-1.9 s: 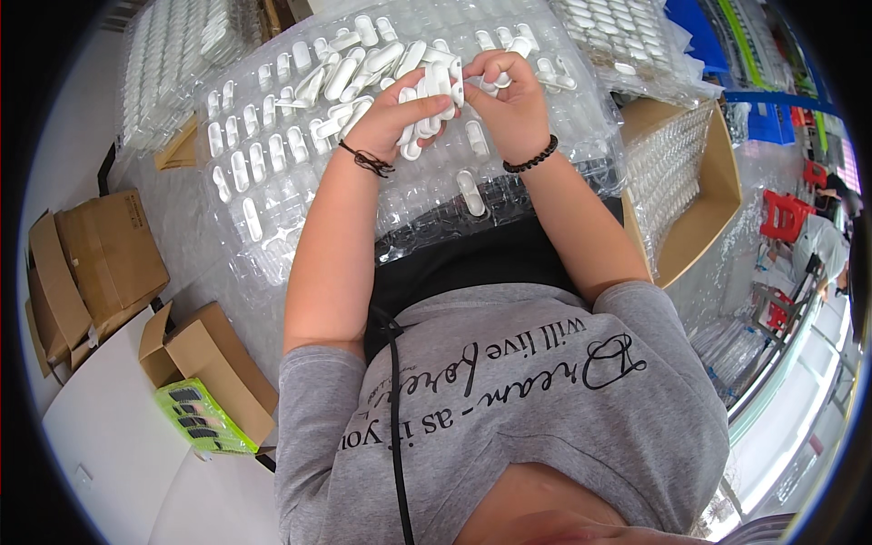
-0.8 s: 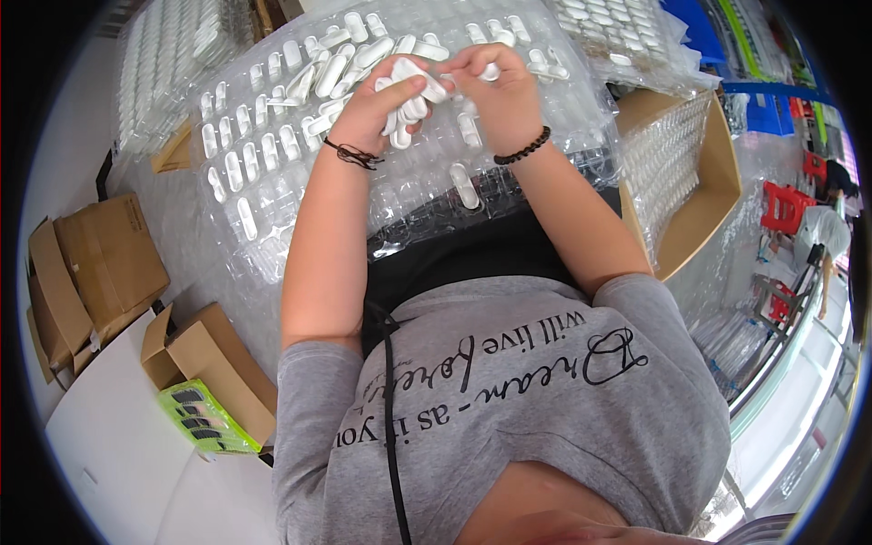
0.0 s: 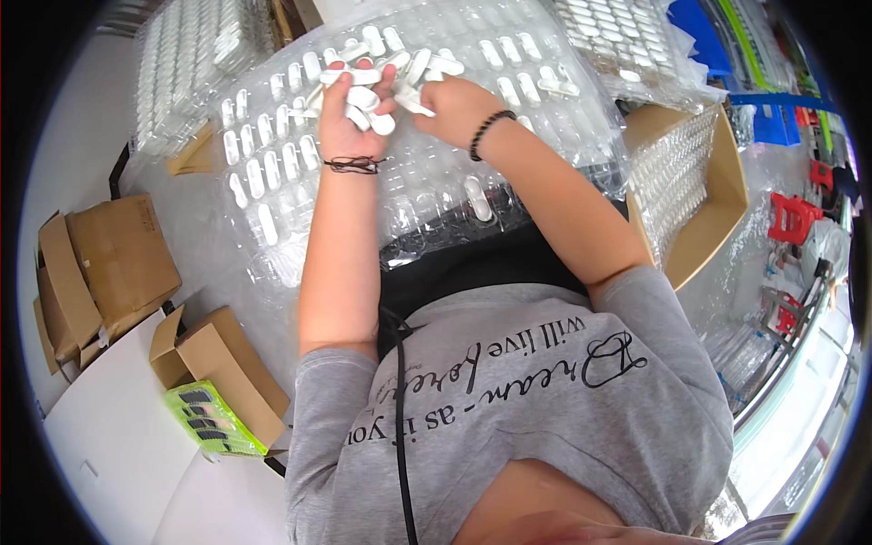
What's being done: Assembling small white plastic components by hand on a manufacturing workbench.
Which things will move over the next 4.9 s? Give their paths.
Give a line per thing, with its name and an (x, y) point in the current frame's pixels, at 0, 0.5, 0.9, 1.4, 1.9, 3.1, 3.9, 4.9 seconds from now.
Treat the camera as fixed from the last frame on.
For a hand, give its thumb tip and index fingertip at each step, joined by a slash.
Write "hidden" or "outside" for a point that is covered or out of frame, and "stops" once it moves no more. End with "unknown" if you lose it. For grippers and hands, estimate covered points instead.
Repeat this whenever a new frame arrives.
bunch of white plastic shells: (361, 98) (407, 94) (403, 95) (411, 95) (407, 94) (410, 96) (406, 95) (399, 89)
white oval plastic piece: (413, 104) (450, 75) (429, 82) (441, 89) (436, 89) (442, 89) (440, 88) hidden
left hand: (341, 76)/(340, 65) (431, 86)/(416, 75) (425, 81)/(414, 74) (433, 91)/(424, 80) (424, 83)/(417, 74) (434, 91)/(426, 77) (429, 89)/(421, 73) (427, 84)/(414, 71)
right hand: (419, 116)/(435, 107) (448, 100)/(455, 93) (458, 99)/(446, 87) (461, 95)/(450, 58) (472, 89)/(450, 80) (460, 84)/(455, 77) (455, 85)/(446, 75) (459, 87)/(453, 78)

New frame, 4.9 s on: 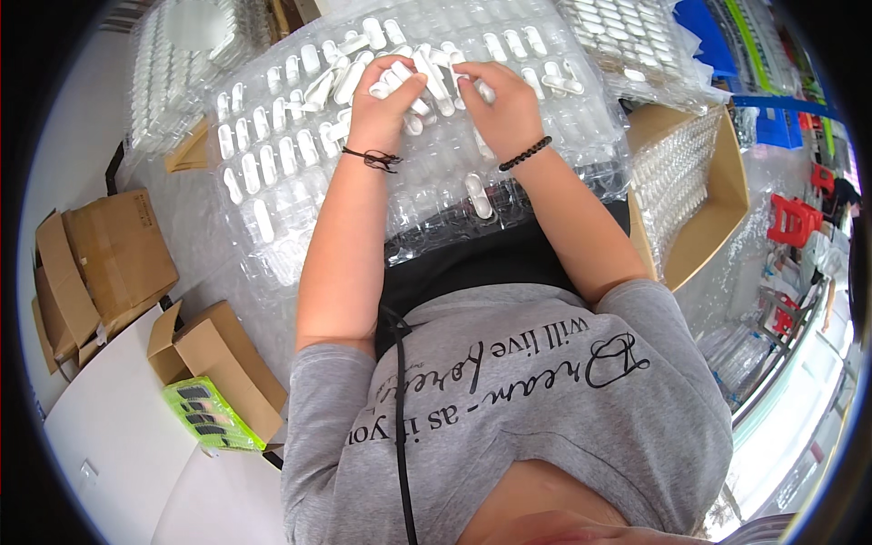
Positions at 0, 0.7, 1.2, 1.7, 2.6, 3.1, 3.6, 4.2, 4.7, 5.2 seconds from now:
bunch of white plastic shells: (399, 87) (408, 96) (410, 93) (415, 92) (418, 95) (418, 97) (410, 96) (347, 13) outside outside
white oval plastic cover: hidden hidden hidden hidden hidden hidden hidden (470, 81) (489, 90) (493, 87)
left hand: (428, 82)/(414, 69) (432, 95)/(423, 78) (436, 90)/(426, 75) (437, 88)/(429, 72) (439, 88)/(431, 73) (443, 96)/(435, 78) (438, 94)/(425, 77) outside outside outside
right hand: (461, 86)/(455, 76) (448, 101)/(445, 94) (455, 100)/(446, 85) (460, 96)/(455, 90) (474, 89)/(473, 84) (464, 99)/(460, 93) (457, 100)/(452, 97) (474, 92)/(469, 75) (476, 92)/(469, 77) (492, 105)/(474, 72)

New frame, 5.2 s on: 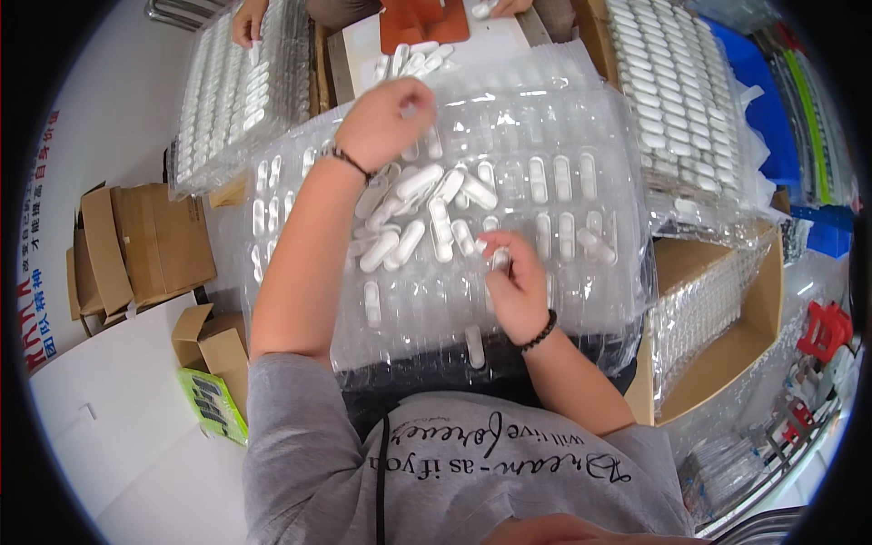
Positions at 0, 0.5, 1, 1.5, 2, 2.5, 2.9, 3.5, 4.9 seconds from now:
white oval plastic cover: (500, 259) (483, 282) (465, 285) (473, 279) (461, 298) (462, 278) (458, 272) (454, 283) hidden
white oval plastic shell: hidden (441, 244) (451, 286) (446, 297) (455, 297) (451, 278) (456, 272) (444, 276) (449, 277)
left hand: (427, 118)/(424, 106) (426, 259)/(427, 242) (449, 309)/(456, 270) (444, 301)/(462, 277) (451, 299)/(467, 289) (443, 283)/(463, 258) (450, 296)/(458, 250) (445, 300)/(450, 249) (431, 279)/(424, 245)
right hand: (496, 277)/(482, 241) (476, 297)/(485, 288) (472, 307)/(469, 301) (479, 290)/(489, 270) (471, 305)/(474, 295) (466, 287)/(469, 278) (468, 288)/(473, 282) (468, 294)/(464, 295) (581, 264)/(578, 250)

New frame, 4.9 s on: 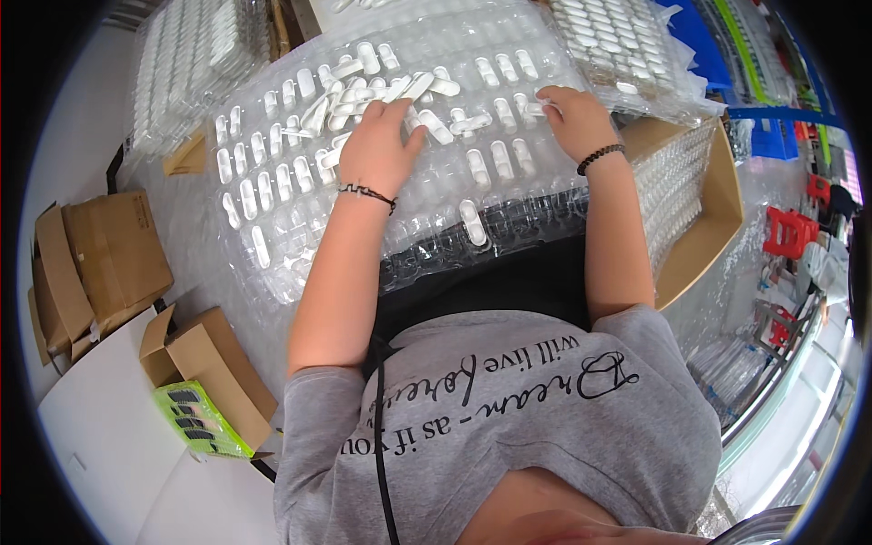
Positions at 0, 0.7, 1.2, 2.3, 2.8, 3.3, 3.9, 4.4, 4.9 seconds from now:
second bunch of white plastic shells: hidden hidden hidden (426, 97) (428, 113) (421, 119) (417, 119) (417, 120) (414, 112)
white oval plastic cover: (540, 105) (537, 101) (533, 106) (548, 99) (462, 103) (457, 108) (455, 108) (445, 112) (429, 107)
left hand: (417, 129)/(407, 101) (412, 141)/(410, 129) (405, 145)/(421, 123) (428, 115)/(427, 100) (444, 128)/(444, 99) (437, 115)/(447, 101) (440, 112)/(444, 97) (439, 117)/(439, 100) (428, 104)/(428, 88)
right hand: (551, 110)/(545, 100) (547, 106)/(540, 95) (538, 111)/(530, 103) (546, 106)/(540, 93) (468, 113)/(458, 99) (471, 110)/(469, 92) (461, 116)/(457, 104) (457, 125)/(450, 115) (474, 103)/(466, 90)

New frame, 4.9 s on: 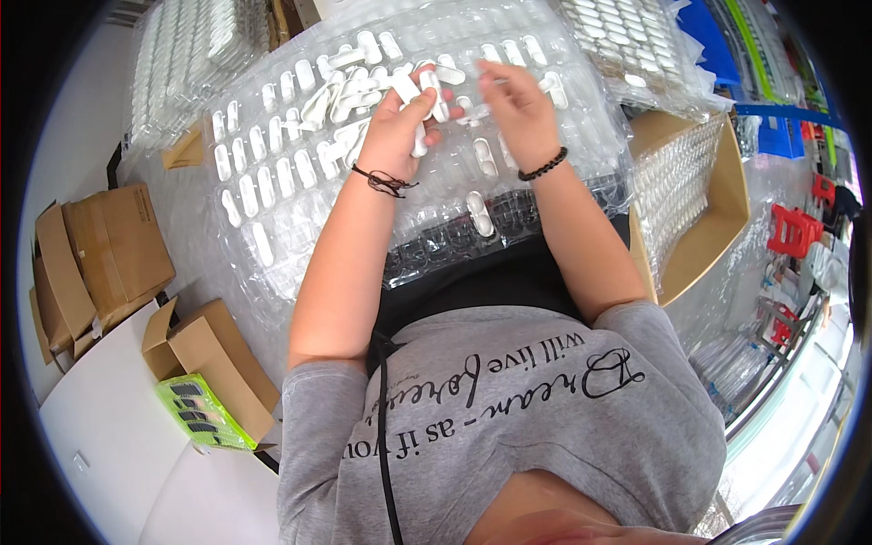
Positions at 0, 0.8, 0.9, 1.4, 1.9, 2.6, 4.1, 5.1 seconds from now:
second bunch of white plastic shells: (420, 101) (401, 107) (412, 109) (418, 104) (424, 99) (427, 104) (376, 111) (455, 80)
white oval plastic cover: hidden (451, 54) (454, 53) (459, 80) (451, 93) (447, 90) hidden hidden
white oval plastic cover: hidden hidden hidden hidden hidden hidden (522, 95) (504, 84)
left hand: (435, 93)/(434, 76) (376, 75)/(425, 69) (393, 75)/(438, 74) (438, 89)/(451, 104) (429, 83)/(446, 87) (442, 97)/(435, 77) (370, 91)/(363, 78) (441, 95)/(444, 83)
right hand: (482, 92)/(474, 78) (467, 57)/(465, 49) (471, 61)/(467, 53) (447, 100)/(444, 81) (452, 105)/(443, 101) (457, 98)/(448, 83) (513, 95)/(528, 91) (498, 93)/(511, 83)

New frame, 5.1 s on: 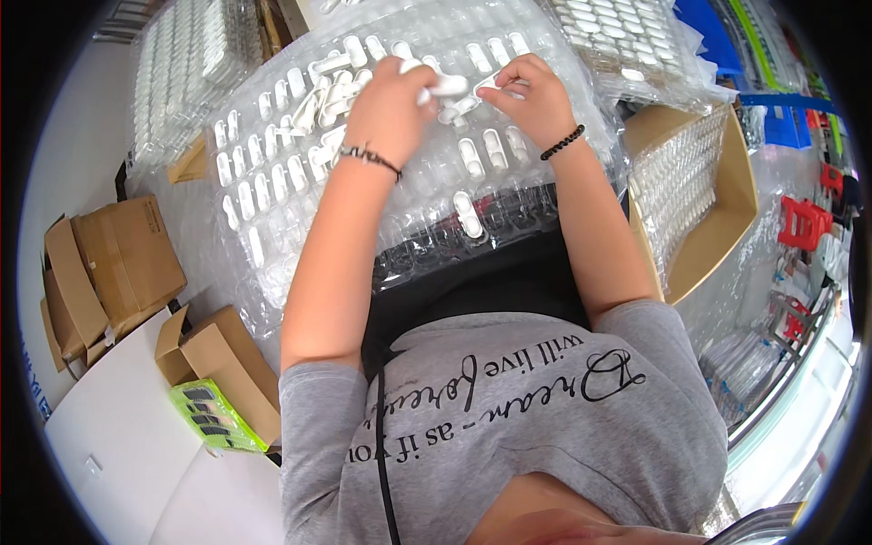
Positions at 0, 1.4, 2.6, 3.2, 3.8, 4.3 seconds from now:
second bunch of white plastic shells: (439, 86) (429, 127) (415, 126) (371, 114) (365, 109) (367, 107)
white oval plastic cover: (490, 86) (451, 102) (432, 99) hidden hidden hidden
left hand: (426, 102)/(428, 90) (447, 105)/(439, 81) (421, 100)/(418, 76) (356, 86)/(345, 69) (349, 83)/(331, 86) (358, 92)/(338, 82)
right hand: (485, 96)/(497, 85) (459, 106)/(453, 98) (437, 105)/(434, 97) (451, 117)/(442, 118) (432, 112)/(438, 100) (416, 62)/(432, 55)

